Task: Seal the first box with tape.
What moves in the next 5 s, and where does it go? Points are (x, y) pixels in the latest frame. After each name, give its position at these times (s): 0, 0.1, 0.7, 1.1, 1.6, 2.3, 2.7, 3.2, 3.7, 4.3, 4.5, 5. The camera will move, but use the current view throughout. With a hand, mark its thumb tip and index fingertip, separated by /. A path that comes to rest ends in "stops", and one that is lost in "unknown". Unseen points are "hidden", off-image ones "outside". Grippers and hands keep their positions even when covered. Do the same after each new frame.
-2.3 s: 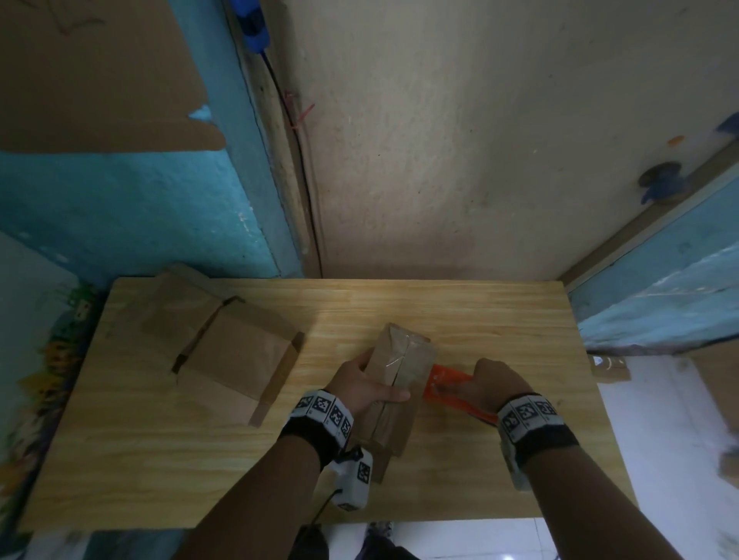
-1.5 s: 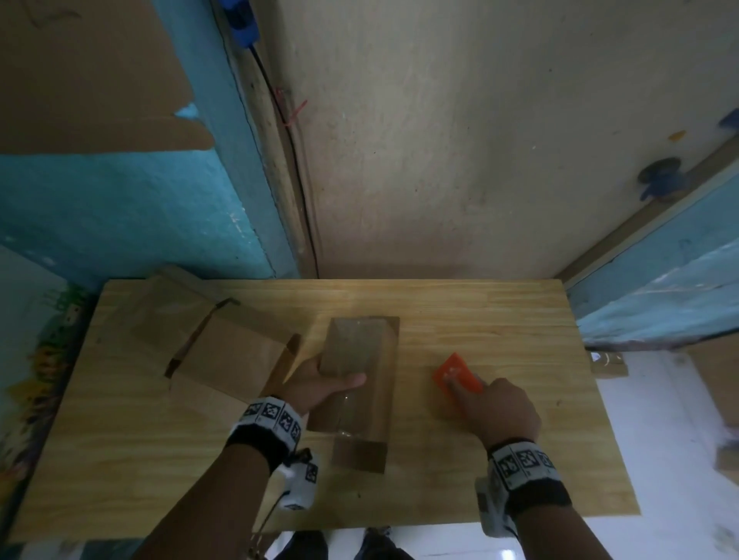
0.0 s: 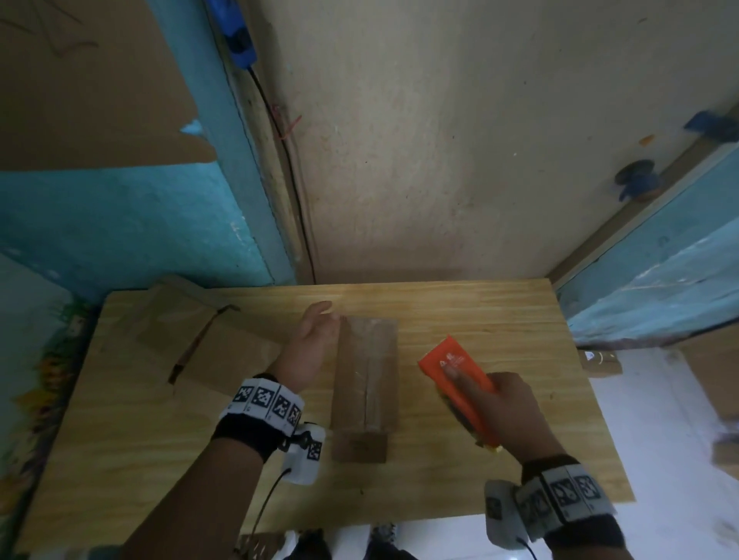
orange tape dispenser: (460, 389) (447, 387) (367, 404) (378, 425) (384, 405) (383, 403) (393, 408) (384, 408) (378, 414) (362, 411) (358, 410) (377, 404)
plain brown cardboard box: (231, 360) (231, 360) (231, 360) (231, 360) (231, 360) (231, 360) (231, 360) (244, 362) (251, 360) stops
left hand: (335, 312)/(339, 302) (331, 323)/(343, 323) (315, 383)/(332, 368) (334, 413)/(348, 401) (334, 396)/(338, 377) (257, 395)/(220, 374) (226, 393)/(185, 383) (277, 410)/(259, 419) (312, 406)/(315, 417) (329, 416)/(329, 418) (335, 411)/(337, 422) (336, 412)/(329, 400)
right hand: (449, 372)/(461, 410) (435, 365)/(445, 406) (353, 396)/(374, 407) (362, 410)/(394, 425) (369, 388)/(399, 405) (376, 391)/(402, 408) (386, 393)/(411, 410) (374, 398)/(396, 411) (369, 403)/(396, 416) (354, 397)/(378, 412) (349, 397)/(377, 413) (372, 389)/(395, 407)

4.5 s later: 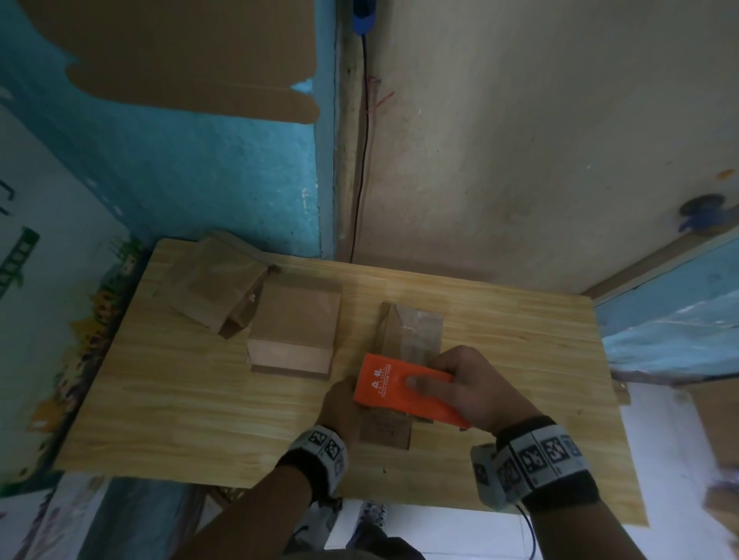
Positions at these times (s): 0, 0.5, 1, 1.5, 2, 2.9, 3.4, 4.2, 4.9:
orange tape dispenser: (410, 390) (430, 388) (414, 390) (421, 390) (459, 397) (525, 417) (542, 434) (483, 410) (464, 414)
left hand: (370, 389)/(371, 401) (371, 391)/(363, 378) (369, 416)/(368, 409) (393, 408)/(380, 388) (410, 420)/(408, 342) (400, 421)/(404, 342) (400, 419)/(407, 341) (399, 417)/(411, 344) (385, 417)/(397, 343)
right hand: (405, 376)/(426, 396) (427, 373)/(444, 394) (402, 370)/(424, 390) (410, 370)/(426, 387) (444, 381)/(462, 399) (507, 405)/(517, 420) (513, 436)/(531, 434) (434, 382)/(459, 392) (430, 389)/(460, 404)

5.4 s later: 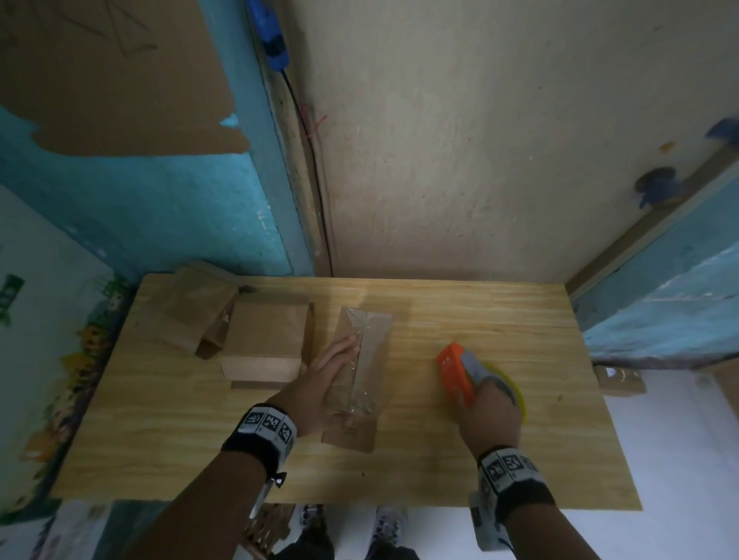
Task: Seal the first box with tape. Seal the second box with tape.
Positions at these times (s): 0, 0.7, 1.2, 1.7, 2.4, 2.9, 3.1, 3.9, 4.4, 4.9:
narrow taped cardboard box: (359, 373) (382, 343) (374, 345) (385, 341) (397, 340) (397, 338) (388, 339) (379, 356) (382, 365) (389, 373)
left hand: (358, 425)/(359, 346) (369, 360)/(336, 332) (373, 396)/(350, 341) (387, 385)/(356, 332) (376, 391)/(362, 308) (396, 374)/(338, 290) (381, 346)/(341, 307) (359, 352)/(337, 310) (347, 355)/(328, 313) (359, 403)/(354, 394)
right hand: (455, 384)/(475, 396) (400, 368)/(408, 367) (387, 396)/(405, 336) (388, 395)/(414, 330) (401, 342)/(457, 313) (426, 325)/(422, 313) (427, 330)/(423, 318) (413, 398)/(440, 311) (403, 397)/(435, 317) (403, 411)/(426, 339)

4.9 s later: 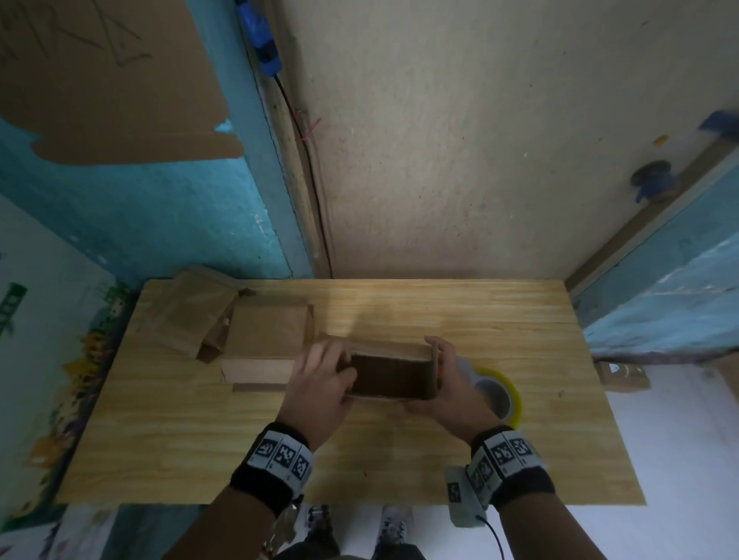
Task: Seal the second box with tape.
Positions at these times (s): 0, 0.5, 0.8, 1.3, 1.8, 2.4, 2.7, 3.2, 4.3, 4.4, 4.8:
orange tape dispenser: (488, 391) (488, 391) (488, 391) (488, 391) (488, 391) (488, 391) (488, 391) (488, 391) (409, 342) (405, 343) (412, 348)
left hand: (358, 402)/(354, 393) (369, 403)/(364, 399) (365, 401)/(367, 398) (372, 374)/(364, 387) (344, 370)/(333, 360) (368, 373)/(357, 384) (365, 392)/(355, 363) (362, 371)/(357, 344) (369, 370)/(380, 354) (371, 359)/(377, 349) (369, 329)/(376, 324)
right hand: (402, 409)/(424, 337) (385, 376)/(435, 329) (408, 350)/(437, 332) (393, 357)/(414, 348) (391, 326)/(424, 344) (377, 332)/(428, 334) (380, 375)/(424, 334) (399, 366)/(398, 346) (413, 303)/(426, 352) (410, 308)/(418, 347) (409, 318)/(421, 346)

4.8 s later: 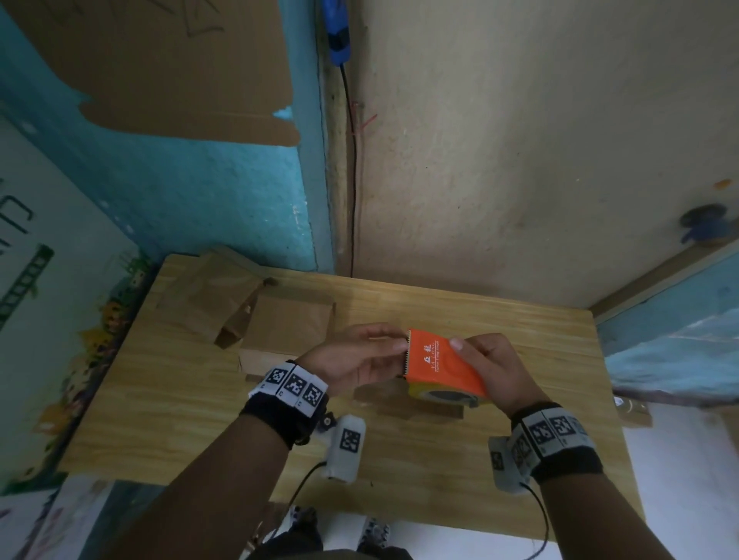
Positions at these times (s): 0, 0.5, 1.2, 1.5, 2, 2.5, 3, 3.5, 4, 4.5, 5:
orange tape dispenser: (445, 368) (441, 371) (460, 364) (444, 365) (430, 365) (414, 365) (404, 368) (404, 367) (404, 370) (410, 374) (421, 377)
left hand: (406, 345)/(410, 339) (398, 351)/(405, 341) (331, 341)/(311, 327) (325, 347)/(299, 339) (338, 366)/(319, 358) (332, 358)/(341, 361) (346, 372)/(348, 375) (370, 393)/(361, 377) (341, 404)/(345, 368) (392, 429)/(374, 325) (395, 422)/(380, 331)
right hand: (451, 340)/(451, 366) (446, 341)/(449, 370) (461, 334)/(484, 370) (445, 341)/(468, 376) (429, 341)/(448, 371) (411, 343)/(439, 370) (399, 346)/(437, 373) (399, 343)/(433, 370) (396, 347)/(431, 368) (399, 348)/(433, 372) (408, 355)/(446, 367)

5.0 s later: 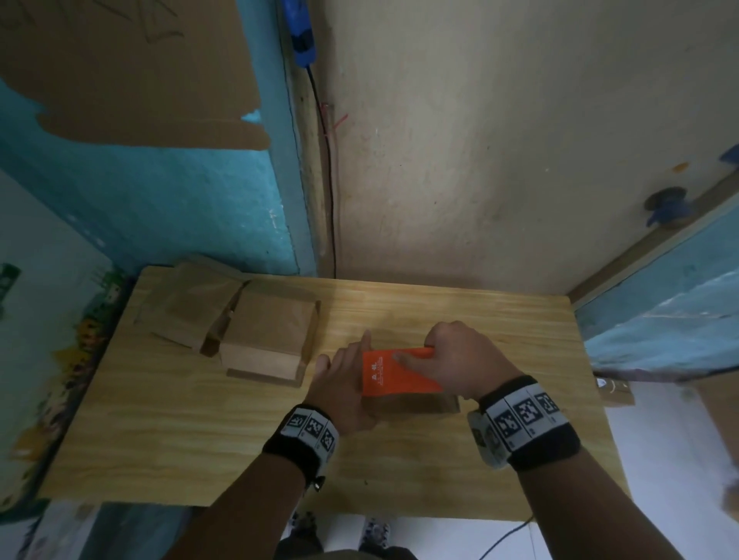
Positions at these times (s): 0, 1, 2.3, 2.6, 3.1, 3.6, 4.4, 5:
narrow taped cardboard box: (404, 387) (405, 373) (409, 370) (411, 370) (410, 371) (409, 367) (411, 359) (392, 360)
orange tape dispenser: (406, 372) (496, 383) (547, 371) (501, 381) (490, 374) (489, 364) (506, 392) (500, 390)
left hand: (385, 419)/(365, 330) (365, 412)/(372, 333) (362, 396)/(373, 332) (360, 394)/(374, 332) (359, 395)/(373, 333) (360, 394)/(374, 333) (369, 397)/(365, 321) (386, 393)/(354, 317)
right hand: (392, 351)/(430, 360) (476, 374)/(500, 386) (532, 362)/(549, 374) (479, 370)/(505, 374) (458, 369)/(489, 367) (453, 345)/(481, 349) (462, 373)/(472, 338) (425, 402)/(426, 334)

